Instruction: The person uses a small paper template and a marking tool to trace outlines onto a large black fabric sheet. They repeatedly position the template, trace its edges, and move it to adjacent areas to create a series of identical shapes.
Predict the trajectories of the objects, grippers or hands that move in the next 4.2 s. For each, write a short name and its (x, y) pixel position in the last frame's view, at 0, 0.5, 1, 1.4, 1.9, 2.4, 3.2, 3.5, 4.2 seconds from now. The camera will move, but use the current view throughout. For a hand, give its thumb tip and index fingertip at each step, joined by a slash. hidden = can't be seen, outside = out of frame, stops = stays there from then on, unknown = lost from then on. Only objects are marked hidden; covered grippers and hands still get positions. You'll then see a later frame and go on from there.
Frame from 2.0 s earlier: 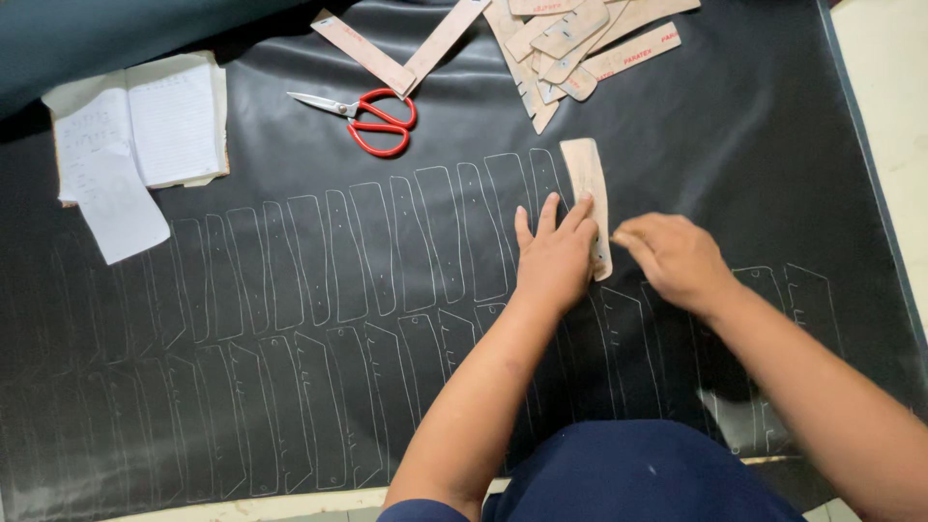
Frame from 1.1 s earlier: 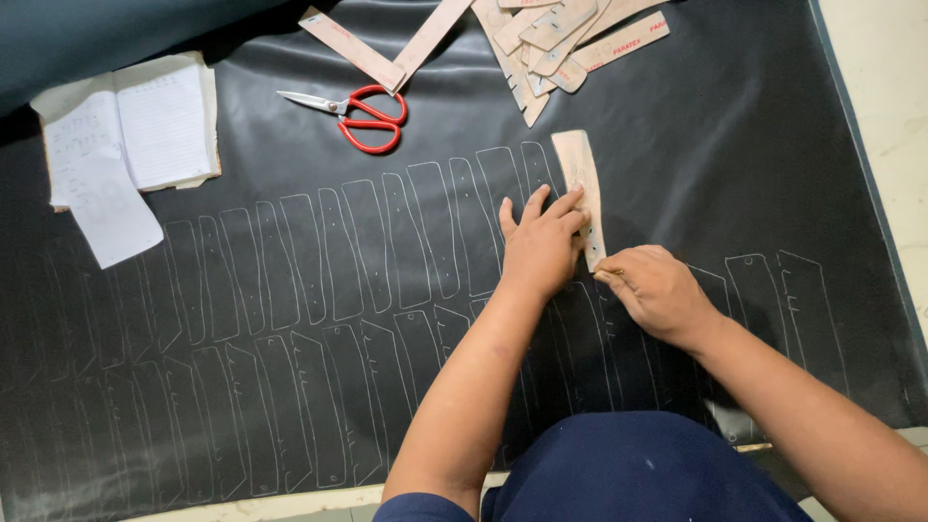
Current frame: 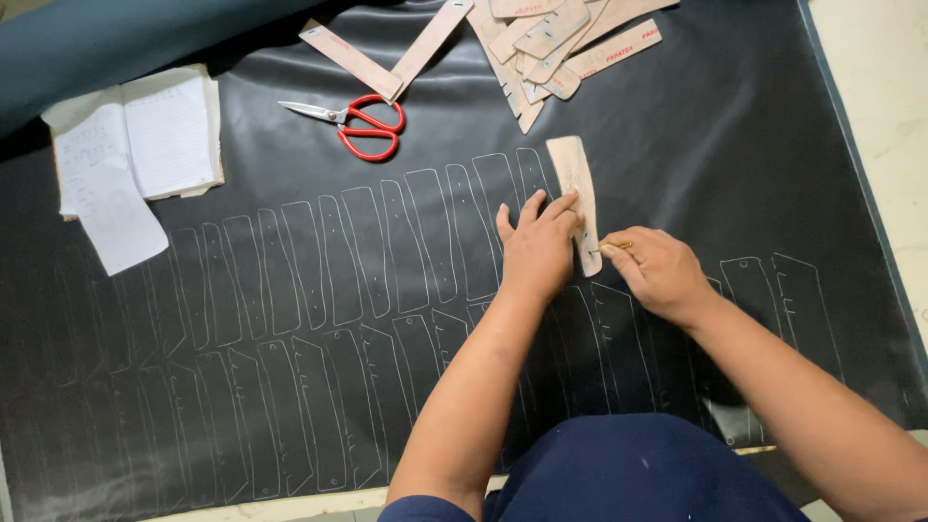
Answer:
small tapered beige paper template: (579, 203) (561, 182) (622, 224) (616, 205) stops
thin gold marking pen: (615, 246) (650, 249) (655, 237) (659, 229) (658, 236) (659, 237) (657, 237) (643, 216) (605, 160)
left hand: (568, 229)/(578, 219) (572, 235)/(546, 205) (562, 216)/(562, 214) (601, 252)/(593, 205) (604, 255)/(598, 214) (603, 256)/(598, 215) (605, 258)/(610, 237) (651, 290)/(632, 266) (641, 276)/(627, 268)
right hand: (608, 250)/(605, 243) (659, 235)/(643, 239) (670, 222)/(648, 237) (631, 240)/(643, 225) (633, 242)/(632, 218) (633, 246)/(632, 219) (635, 250)/(633, 221) (635, 205)/(631, 202) (599, 162)/(604, 161)

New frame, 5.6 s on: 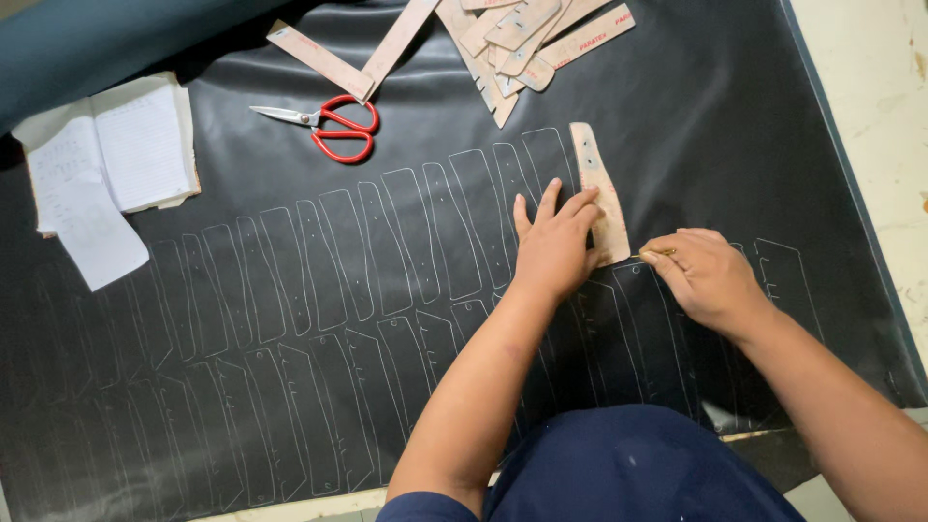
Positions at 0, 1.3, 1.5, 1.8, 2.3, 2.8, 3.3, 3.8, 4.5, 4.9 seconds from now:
small tapered beige paper template: (600, 194) (601, 196) (601, 198) (600, 197) (601, 196) (600, 198) (595, 196) (595, 196) (598, 199) (595, 146)
thin gold marking pen: (657, 252) (620, 158) (617, 161) (617, 139) hidden hidden hidden hidden (624, 201) (635, 182)
left hand: (594, 256)/(598, 216) (608, 250)/(595, 224) (609, 250)/(596, 224) (607, 251)/(596, 223) (615, 253)/(605, 200) (612, 255)/(602, 203) (606, 252)/(581, 191) (584, 241)/(557, 185) (589, 243)/(571, 189) (586, 241)/(553, 184)
right hand: (649, 257)/(648, 252) (618, 155)/(614, 152) (613, 159)/(610, 156) (609, 141)/(605, 136) (732, 187)/(732, 160) (799, 216)/(812, 198) (792, 221)/(805, 201) (773, 216)/(788, 198) (607, 205)/(611, 189) (633, 166)/(623, 155)

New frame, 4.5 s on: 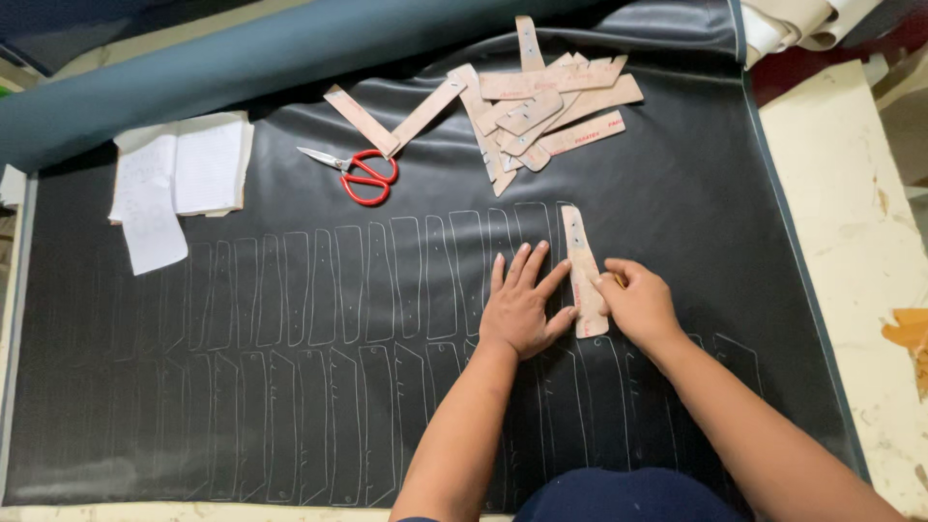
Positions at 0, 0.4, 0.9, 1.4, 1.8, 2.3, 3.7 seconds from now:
small tapered beige paper template: (584, 271) (581, 224) (611, 264) (605, 256) (607, 255) (607, 257) (633, 229)
thin gold marking pen: (618, 278) (629, 262) (645, 240) (646, 272) (647, 273) (646, 274) (670, 250)
left hand: (576, 311)/(566, 259) (574, 309)/(551, 252) (583, 309)/(558, 252) (604, 309)/(589, 251) (604, 308)/(589, 251) (605, 308)/(591, 254) (590, 342)/(572, 300)
right hand: (600, 279)/(609, 265) (622, 248)/(616, 236) (623, 260)/(627, 236) (625, 295)/(624, 256) (623, 294)/(626, 254) (623, 296)/(626, 257) (646, 260)/(662, 219)

